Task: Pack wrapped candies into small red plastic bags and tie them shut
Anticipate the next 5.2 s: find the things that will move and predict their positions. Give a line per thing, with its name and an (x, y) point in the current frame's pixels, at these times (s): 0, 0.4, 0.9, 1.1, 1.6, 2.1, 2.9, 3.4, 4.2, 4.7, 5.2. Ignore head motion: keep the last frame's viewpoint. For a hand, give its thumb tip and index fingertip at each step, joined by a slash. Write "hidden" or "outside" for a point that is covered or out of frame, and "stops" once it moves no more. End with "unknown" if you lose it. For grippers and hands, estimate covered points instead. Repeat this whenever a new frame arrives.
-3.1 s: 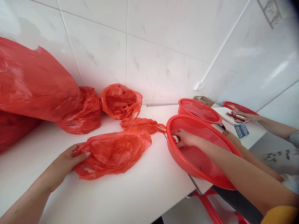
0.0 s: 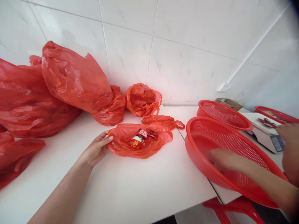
small red plastic bag: (139, 141) (135, 141) (139, 140) (139, 137) (135, 133) (135, 131) (132, 128) (133, 129) (138, 138) (136, 140) (137, 143)
red wrapped candy: hidden (156, 143) (151, 133) hidden hidden hidden hidden hidden hidden hidden hidden
left hand: (115, 137)/(115, 132) (115, 138)/(114, 130) (114, 143)/(112, 126) (110, 130)/(107, 118) (81, 107)/(74, 95) (125, 130)/(122, 121) (118, 133)/(117, 128) (120, 131)/(122, 125) (127, 130)/(130, 125) (123, 129)/(127, 128) unknown
right hand: (214, 150)/(222, 148) (159, 142)/(161, 139) (160, 134)/(166, 125) (160, 122)/(160, 125) (189, 117)/(177, 113) (148, 117)/(145, 117) (153, 124)/(152, 124) (152, 130)/(150, 118) (152, 122)/(151, 121) (153, 122)/(151, 135) (137, 133)/(136, 123)

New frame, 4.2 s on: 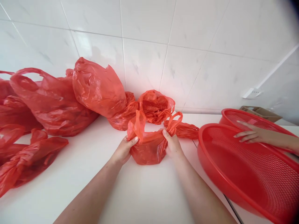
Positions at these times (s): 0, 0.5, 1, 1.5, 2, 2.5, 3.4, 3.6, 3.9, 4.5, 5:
small red plastic bag: (149, 146) (146, 149) (147, 151) (152, 152) (149, 153) (149, 152) (150, 146) (148, 143) stops
right hand: (164, 130)/(163, 130) (165, 130)/(162, 144) (147, 141)/(147, 130) (153, 133)/(152, 137) (161, 131)/(149, 136) (151, 141)/(150, 136) (162, 133)/(165, 131) (166, 133)/(170, 131) (168, 133)/(173, 133) (160, 133)/(160, 137) (158, 135)/(157, 137)

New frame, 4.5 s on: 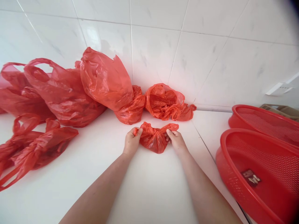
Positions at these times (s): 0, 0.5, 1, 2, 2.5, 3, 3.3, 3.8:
small red plastic bag: (154, 138) (153, 138) (151, 138) (96, 134) (74, 143) stops
small red plastic bag: (186, 112) (186, 112) (186, 112) (186, 112) (185, 114) (170, 134) (160, 135) (157, 129)
left hand: (142, 129)/(141, 131) (143, 130)/(138, 125) (155, 147)/(157, 133) (97, 133)/(92, 130) (116, 136)/(117, 131) (151, 137)/(152, 129) (145, 133)/(145, 133) (150, 136)/(146, 122)
right hand: (167, 129)/(166, 133) (164, 131)/(163, 133) (160, 135)/(159, 137) (175, 124)/(177, 119) (172, 124)/(175, 121) (157, 142)/(155, 142) (170, 135)/(173, 127) (178, 133)/(174, 128)

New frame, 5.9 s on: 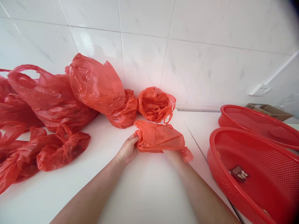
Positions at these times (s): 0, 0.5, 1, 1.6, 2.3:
small red plastic bag: (160, 138) (162, 137) (155, 142) (152, 143) (155, 143)
left hand: (142, 135)/(144, 133) (144, 149)/(148, 135) (136, 133)/(137, 132) (135, 131)/(139, 132) (133, 131)/(138, 131)

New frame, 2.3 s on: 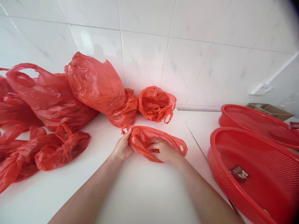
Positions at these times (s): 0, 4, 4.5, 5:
small red plastic bag: (155, 142) (151, 139) (148, 142) (147, 140)
handful of wrapped candies: (239, 174) hidden (147, 132) (147, 138)

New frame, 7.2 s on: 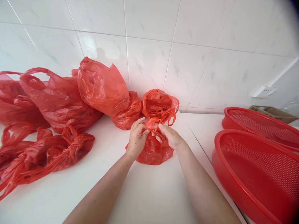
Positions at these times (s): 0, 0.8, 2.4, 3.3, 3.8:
small red plastic bag: (153, 147) (152, 149) (148, 145) (148, 142) (150, 142)
right hand: (158, 124)/(152, 130) (157, 130)/(152, 125) (151, 140)/(150, 137) (151, 136)/(149, 135) (157, 132)/(154, 130)

